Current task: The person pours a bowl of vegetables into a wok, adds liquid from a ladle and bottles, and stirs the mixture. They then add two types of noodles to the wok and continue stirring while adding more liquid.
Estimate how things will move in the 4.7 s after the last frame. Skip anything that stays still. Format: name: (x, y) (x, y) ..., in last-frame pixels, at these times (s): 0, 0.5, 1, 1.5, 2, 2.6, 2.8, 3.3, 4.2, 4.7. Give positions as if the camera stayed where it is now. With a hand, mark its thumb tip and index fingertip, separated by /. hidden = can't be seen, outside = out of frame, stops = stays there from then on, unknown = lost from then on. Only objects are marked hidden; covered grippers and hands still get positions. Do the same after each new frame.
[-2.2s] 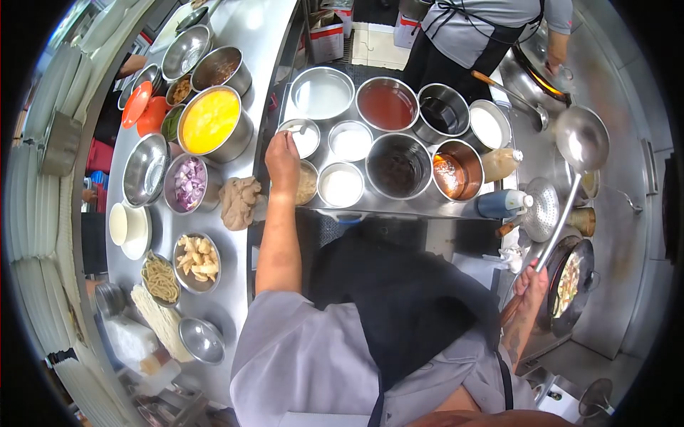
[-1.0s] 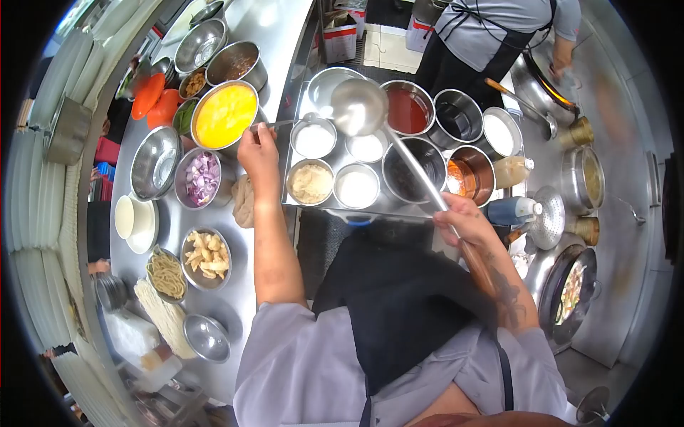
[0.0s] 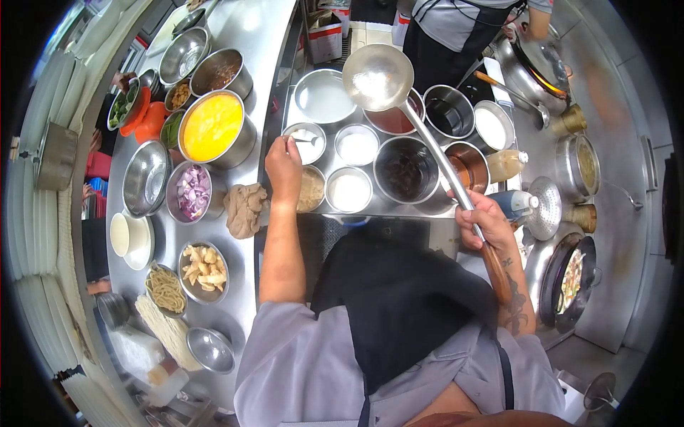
steel ladle with wooden handle: (436, 153) (423, 160) (410, 178) (429, 181) (429, 188) (412, 216) (419, 205) (431, 196) (436, 190) (428, 202)
small metal seasoning spoon: (302, 141) (282, 146) (289, 181) (303, 187) (305, 194) (269, 186) (294, 188) (301, 188) (304, 191) (281, 188)
left hand: (291, 140)/(292, 141) (257, 147)/(262, 150) (274, 182)/(273, 182) (295, 190)/(294, 191) (294, 196)/(293, 196) (258, 192)/(260, 193) (286, 191)/(284, 191) (293, 192)/(292, 192) (294, 192)/(294, 192) (251, 196)/(256, 196)
right hand: (466, 214)/(450, 195) (453, 214)/(438, 198) (442, 227)/(425, 211) (460, 235)/(445, 217) (463, 242)/(448, 225) (446, 255)/(431, 242) (453, 251)/(437, 236) (462, 248)/(449, 231) (469, 247)/(455, 230) (462, 252)/(448, 236)

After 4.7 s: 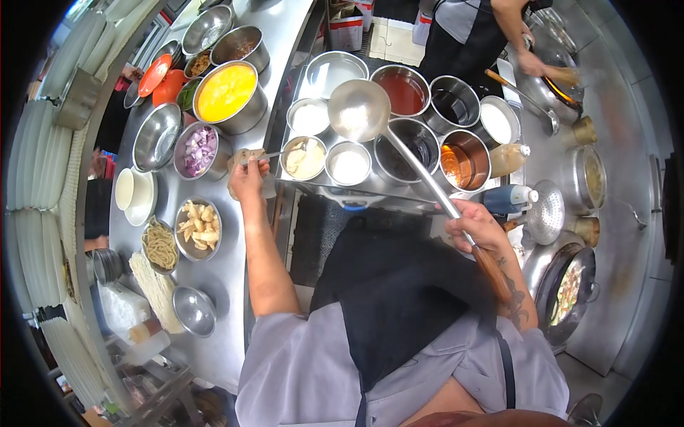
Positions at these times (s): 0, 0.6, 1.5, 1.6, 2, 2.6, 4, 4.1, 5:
steel ladle with wooden handle: (419, 170) (434, 168) (450, 184) (449, 188) (457, 193) (461, 189) (457, 215) (452, 213) (448, 218)
small metal seasoning spoon: (282, 153) (333, 155) (309, 155) (305, 149) (333, 158) (342, 159) (328, 166) (333, 167) (344, 163)
left hand: (253, 156)/(258, 157) (326, 157)/(326, 156) (293, 156)/(297, 158) (292, 151)/(297, 154) (333, 157)/(331, 157) (333, 159)/(332, 161) (317, 171)/(315, 170) (315, 174)/(315, 174) (284, 176)/(294, 177)
right hand: (451, 224)/(438, 207) (461, 222)/(449, 207) (476, 238)/(464, 222) (476, 239)/(463, 224) (482, 244)/(469, 229) (486, 245)/(472, 229) (464, 259)/(458, 250) (458, 257)/(451, 246) (453, 258)/(447, 247)

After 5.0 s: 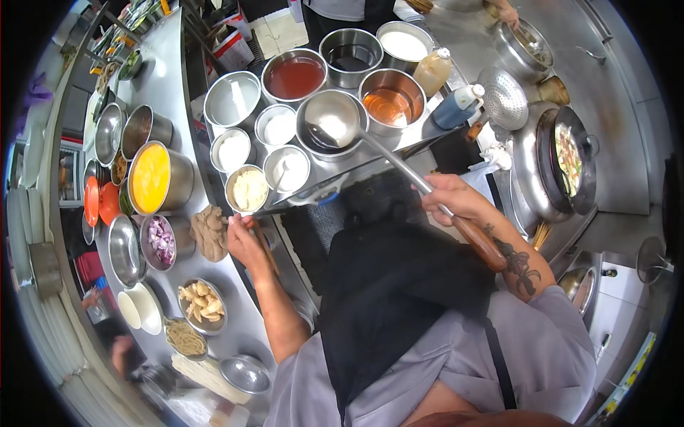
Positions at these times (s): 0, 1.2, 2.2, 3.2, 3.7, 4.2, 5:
steel ladle with wooden handle: (398, 164) (528, 166) (592, 208) (589, 213) (589, 207) (598, 217) (571, 155)
left hand: (232, 220)/(243, 214) (327, 181)/(326, 176) (383, 221)/(382, 228) (353, 236)/(350, 239) (349, 239)/(341, 236) (348, 235)/(344, 235) (341, 242)/(344, 247)
right hand: (426, 200)/(414, 193) (550, 203)/(533, 195) (587, 221)/(585, 222) (583, 226)/(579, 225) (585, 219)/(584, 220) (589, 245)/(595, 236) (574, 210)/(567, 193)

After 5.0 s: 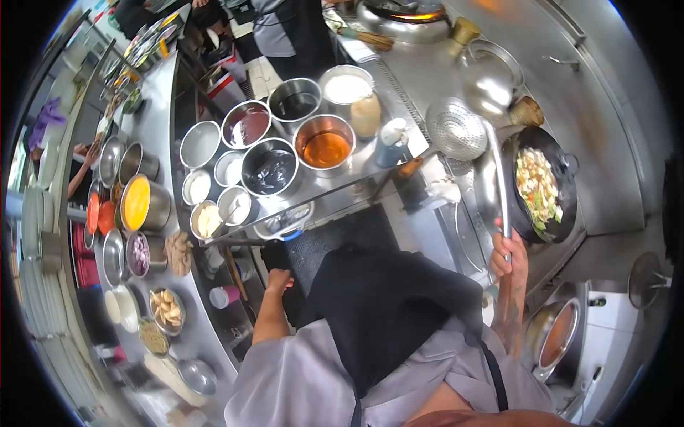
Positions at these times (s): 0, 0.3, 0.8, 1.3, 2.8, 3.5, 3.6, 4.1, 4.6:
steel ladle with wooden handle: (500, 176) (352, 171) (306, 193) (306, 192) (307, 195) (540, 187) (555, 198) (549, 216) (550, 220)
left hand: (287, 272)/(291, 277) (285, 287)/(289, 290) (290, 298)/(294, 302) (286, 295)/(290, 297) (287, 297)/(291, 300) (302, 269)/(301, 273) (302, 268)/(304, 272) (305, 280)/(298, 276) (305, 275)/(298, 273)
right hand: (507, 240)/(498, 221) (399, 221)/(384, 206) (336, 221)/(333, 208) (334, 219)/(329, 212) (332, 212)/(325, 212) (542, 233)/(533, 215) (544, 234)/(543, 220) (540, 236)/(540, 237) (538, 241)/(537, 244)

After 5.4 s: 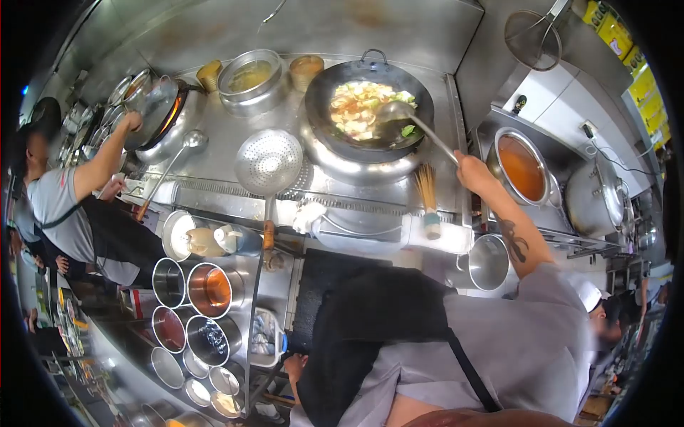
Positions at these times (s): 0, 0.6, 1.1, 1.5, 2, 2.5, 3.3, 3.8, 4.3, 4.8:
steel ladle with wooden handle: (436, 140) (417, 115) (416, 143) (422, 107) (428, 115) (331, 165) (190, 293) stops
left hand: (298, 351)/(302, 354) (307, 360)/(306, 362) (308, 363)/(305, 365) (312, 364)/(308, 366) (302, 362)/(308, 363) (304, 371)/(310, 371) (323, 388)/(328, 386) (304, 385)/(309, 382) stops
right hand: (462, 170)/(459, 153) (420, 141)/(420, 139) (419, 137)/(410, 139) (431, 136)/(431, 125) (448, 156)/(447, 140) (362, 195)/(347, 189) (207, 301)/(203, 295) (203, 302)/(205, 301) stops

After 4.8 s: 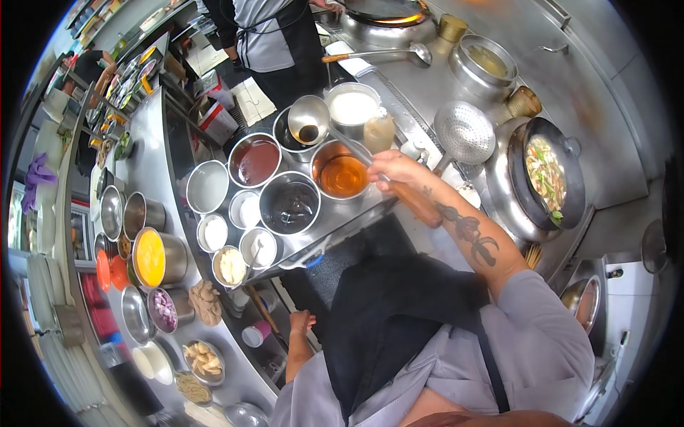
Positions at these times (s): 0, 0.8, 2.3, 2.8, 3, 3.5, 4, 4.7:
steel ladle with wooden handle: (360, 155) (365, 150) (586, 188) (431, 132) (371, 146) (347, 155) (350, 147) (358, 148)
left hand: (307, 312)/(310, 314) (312, 313)/(316, 316) (331, 290)/(334, 294) (320, 309)/(323, 312) (320, 319)/(323, 320) (313, 318)/(317, 319) (308, 311)/(311, 313) (306, 311)/(311, 313)
right hand: (369, 170)/(374, 172) (374, 168)/(378, 172) (579, 204)/(576, 197) (457, 163)/(442, 157) (387, 171)/(380, 167) (360, 174)/(352, 171) (360, 163)/(362, 164) (368, 165)/(371, 167)

